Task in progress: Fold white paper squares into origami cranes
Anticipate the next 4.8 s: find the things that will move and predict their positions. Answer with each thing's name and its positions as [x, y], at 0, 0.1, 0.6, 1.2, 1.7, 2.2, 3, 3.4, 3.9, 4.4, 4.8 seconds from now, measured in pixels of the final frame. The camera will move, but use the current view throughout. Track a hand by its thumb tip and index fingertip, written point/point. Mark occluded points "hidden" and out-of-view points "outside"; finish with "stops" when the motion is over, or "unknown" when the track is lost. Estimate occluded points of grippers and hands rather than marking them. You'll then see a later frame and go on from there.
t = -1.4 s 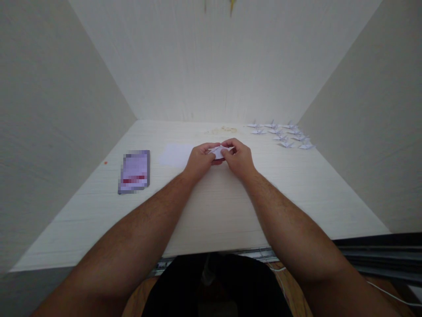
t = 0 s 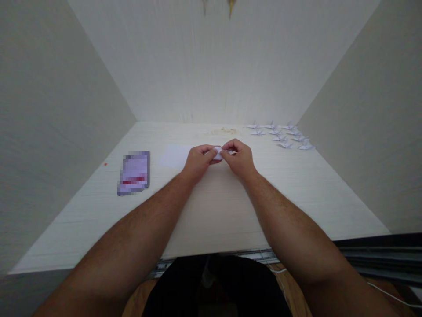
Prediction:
left hand: [221, 149]/[221, 150] [221, 149]/[220, 149] [220, 149]/[219, 145] [221, 149]/[219, 145] [221, 150]/[218, 145] [221, 149]/[216, 147] [219, 151]/[216, 149] [215, 148]/[212, 145] stops

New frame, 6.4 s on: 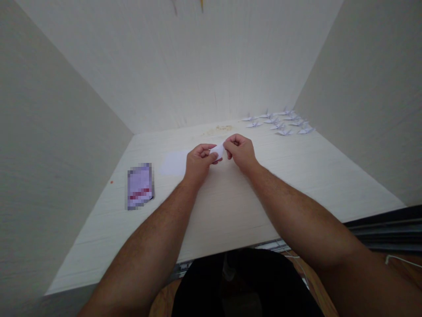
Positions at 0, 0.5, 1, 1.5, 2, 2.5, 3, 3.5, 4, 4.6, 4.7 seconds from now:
left hand: [220, 153]/[215, 148] [219, 151]/[213, 147] [222, 151]/[218, 157] [222, 155]/[218, 159] [218, 150]/[215, 156] [219, 150]/[214, 157] [218, 150]/[215, 154] [219, 151]/[215, 154] [218, 154]/[214, 147] [219, 155]/[216, 150] [220, 155]/[216, 151]
right hand: [223, 145]/[226, 147] [219, 141]/[226, 147] [216, 149]/[220, 152] [218, 144]/[225, 154] [218, 143]/[226, 151] [219, 147]/[227, 154] [220, 148]/[223, 152] [217, 151]/[220, 144] [219, 151]/[220, 147] [217, 154]/[220, 151] [217, 154]/[220, 151]

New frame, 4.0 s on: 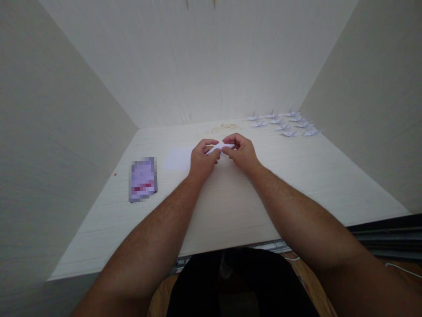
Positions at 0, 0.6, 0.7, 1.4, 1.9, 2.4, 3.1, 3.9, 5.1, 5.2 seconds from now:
partly folded white paper crane: [220, 147] [218, 150] [219, 150] [221, 154] stops

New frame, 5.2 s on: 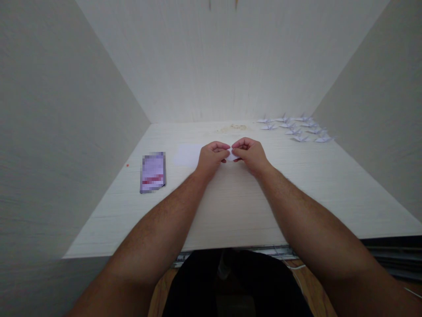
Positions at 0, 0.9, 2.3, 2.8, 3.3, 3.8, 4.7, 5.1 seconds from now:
left hand: [231, 153]/[229, 149] [231, 151]/[228, 149] [230, 152]/[226, 146] [231, 152]/[227, 146] [231, 152]/[223, 145] [228, 151]/[224, 142] stops

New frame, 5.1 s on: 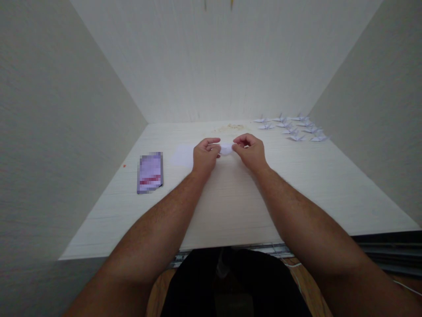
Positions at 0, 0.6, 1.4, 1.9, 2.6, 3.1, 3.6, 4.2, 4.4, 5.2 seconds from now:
left hand: [221, 148]/[220, 141] [223, 146]/[222, 141] [226, 150]/[224, 141] [228, 152]/[225, 150] [225, 153]/[223, 150] [225, 153]/[222, 150] [226, 151]/[222, 150] [226, 150]/[221, 148] [224, 147]/[219, 145] [224, 147]/[219, 145]
right hand: [233, 147]/[233, 145] [228, 148]/[225, 147] stops

